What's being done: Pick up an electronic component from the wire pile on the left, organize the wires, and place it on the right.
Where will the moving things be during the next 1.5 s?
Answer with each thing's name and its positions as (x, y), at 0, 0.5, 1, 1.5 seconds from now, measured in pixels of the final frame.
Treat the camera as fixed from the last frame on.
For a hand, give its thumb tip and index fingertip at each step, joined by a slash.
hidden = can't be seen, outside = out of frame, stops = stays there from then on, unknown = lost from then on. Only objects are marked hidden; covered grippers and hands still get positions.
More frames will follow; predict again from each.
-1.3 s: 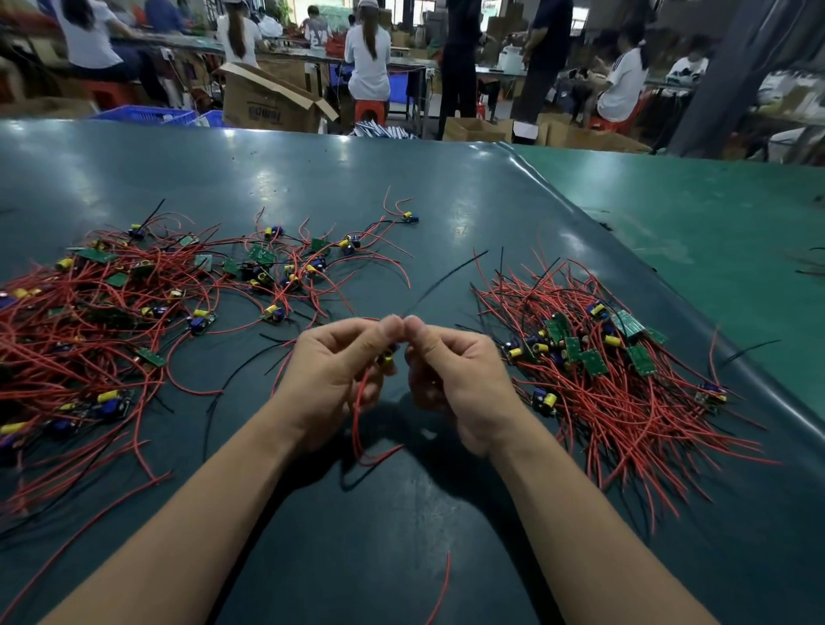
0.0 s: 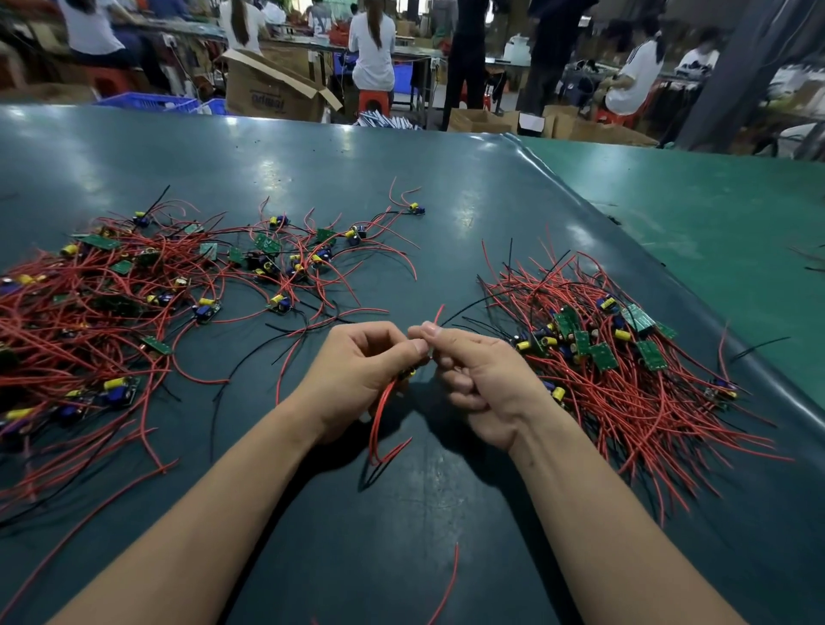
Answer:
small circuit board with red and black wires: (412, 365) (399, 368) (328, 271) (425, 326)
left hand: (421, 345)/(414, 366) (432, 347)/(422, 365) (324, 279)/(332, 261) (411, 340)/(423, 317)
right hand: (423, 330)/(408, 340) (507, 284)/(502, 295) (517, 273)/(455, 294) (441, 304)/(440, 309)

